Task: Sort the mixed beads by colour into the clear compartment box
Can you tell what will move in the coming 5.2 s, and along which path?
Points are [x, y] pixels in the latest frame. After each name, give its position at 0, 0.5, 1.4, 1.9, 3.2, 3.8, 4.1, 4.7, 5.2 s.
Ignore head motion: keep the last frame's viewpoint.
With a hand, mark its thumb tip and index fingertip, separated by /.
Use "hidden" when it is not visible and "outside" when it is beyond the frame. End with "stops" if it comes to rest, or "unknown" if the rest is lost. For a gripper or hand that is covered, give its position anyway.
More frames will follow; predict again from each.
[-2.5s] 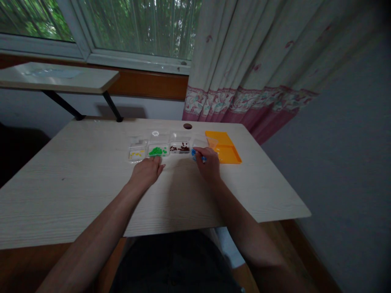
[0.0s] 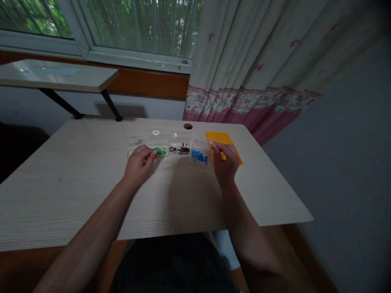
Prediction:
left hand: [156, 152]/[157, 159] [151, 150]/[150, 155] [154, 169]/[155, 169] [161, 167]/[159, 169] [172, 164]/[170, 169] [170, 163]/[169, 167] stops
right hand: [215, 146]/[210, 144] [224, 150]/[222, 154] [232, 142]/[225, 141] [222, 144]/[215, 144] [175, 168]/[173, 168] [212, 146]/[208, 145] [228, 144]/[226, 145] [228, 150]/[225, 151] [218, 154]/[216, 155]

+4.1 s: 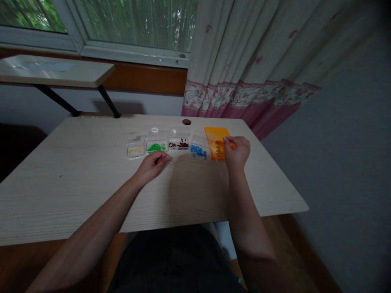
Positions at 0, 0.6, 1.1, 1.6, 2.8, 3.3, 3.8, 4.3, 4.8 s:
left hand: [169, 158]/[168, 162] [169, 158]/[167, 162] [169, 158]/[169, 161] [169, 159]/[168, 162] [169, 159]/[169, 162] [169, 159]/[169, 163] [169, 159]/[168, 163] [166, 156]/[165, 159] [129, 143]/[127, 126]
right hand: [227, 138]/[225, 139] [227, 144]/[224, 145] [217, 149]/[215, 150] [224, 152]/[217, 150] [222, 151]/[219, 138] [223, 150]/[220, 139] [212, 145]/[213, 140] [213, 145]/[211, 143] [209, 135]/[208, 135]

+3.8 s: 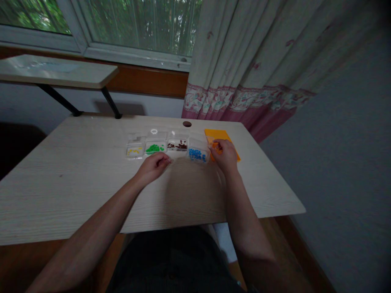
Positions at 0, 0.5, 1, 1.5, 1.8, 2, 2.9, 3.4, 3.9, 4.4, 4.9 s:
clear box of blue beads: [198, 153] [198, 155] [198, 147] [196, 145] [195, 145] [193, 143] [193, 143] [195, 144] stops
left hand: [170, 160]/[169, 164] [167, 157]/[166, 160] [130, 144]/[128, 126] [132, 150]/[137, 142] [137, 162]/[140, 150] [141, 168]/[139, 152] [147, 157]/[139, 142] [163, 148]/[160, 122] [163, 155]/[163, 143] [166, 158]/[166, 143] [165, 157]/[170, 145]
right hand: [212, 147]/[213, 142] [213, 147]/[211, 145] [209, 137]/[208, 137] [207, 142]/[205, 135] [199, 156]/[198, 142] [194, 161]/[196, 145] [190, 152]/[193, 144] [179, 143]/[181, 126] [176, 157]/[175, 146] stops

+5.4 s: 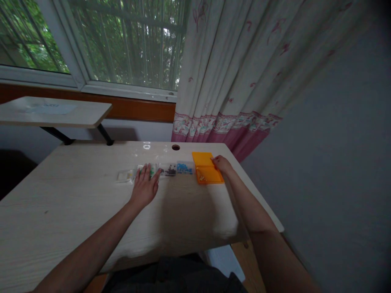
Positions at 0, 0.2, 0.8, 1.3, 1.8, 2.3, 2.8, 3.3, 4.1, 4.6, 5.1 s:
clear box of green beads: [150, 172] [150, 172] [150, 172] [150, 172] [150, 172] [150, 172] [150, 172] [150, 172] [150, 172] [150, 172] [165, 167]
clear box of dark red beads: [168, 170] [168, 170] [168, 170] [168, 170] [168, 170] [168, 170] [168, 170] [168, 170] [209, 159] [211, 163] [211, 163]
clear box of blue beads: [185, 168] [185, 168] [185, 168] [185, 168] [185, 168] [185, 168] [198, 155] [206, 161] [210, 166] stops
orange hinged plastic case: [207, 167] [206, 167] [209, 172] [209, 176] [207, 172] [206, 168] [205, 172] stops
left hand: [157, 181]/[161, 170] [157, 182]/[160, 170] [157, 181]/[161, 170] [156, 182]/[161, 170] [157, 181]/[161, 170] [157, 181]/[161, 170] [157, 181]/[161, 170] [157, 182]/[161, 170] [157, 181]/[159, 168] [157, 182]/[157, 166] [145, 176]/[142, 159]

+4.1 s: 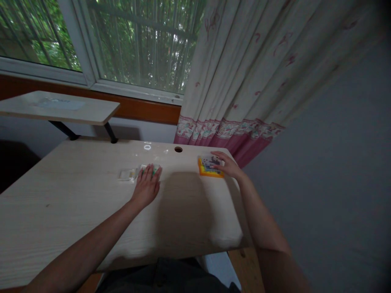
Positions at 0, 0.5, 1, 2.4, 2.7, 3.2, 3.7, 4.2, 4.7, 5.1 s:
small clear box of yellow beads: [128, 175] [128, 175] [128, 175] [158, 186] [197, 163] [232, 145] [215, 155] stops
clear box of green beads: [152, 172] [152, 172] [168, 168] [215, 162] stops
left hand: [158, 182]/[160, 168] [158, 183]/[159, 167] [147, 176]/[145, 158] [161, 191]/[162, 171] [158, 186]/[160, 170] [158, 186]/[160, 172] [159, 186]/[161, 173] [153, 188]/[152, 168] [147, 199]/[148, 183] [147, 199]/[148, 183]
right hand: [211, 165]/[209, 154] [186, 172]/[183, 158] [173, 176]/[172, 161] [164, 195]/[159, 180] [199, 168]/[197, 159] [233, 148]/[233, 142] [220, 161]/[215, 155] [180, 189]/[181, 170] unknown

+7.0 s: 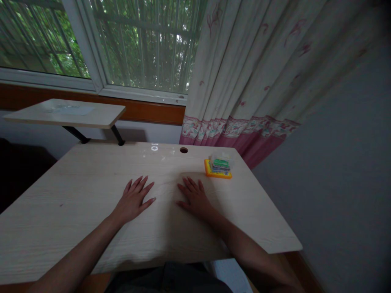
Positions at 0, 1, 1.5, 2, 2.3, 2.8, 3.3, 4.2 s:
small clear box of yellow beads: [222, 156] [224, 155] [204, 162] [165, 174] [165, 178] [165, 180] stops
right hand: [177, 204]/[179, 185] [223, 158]/[224, 146] [202, 162]/[202, 151] [165, 179]/[165, 169] [166, 182]/[164, 171] [168, 183]/[165, 172] [168, 182]/[164, 174] [167, 183]/[163, 178]

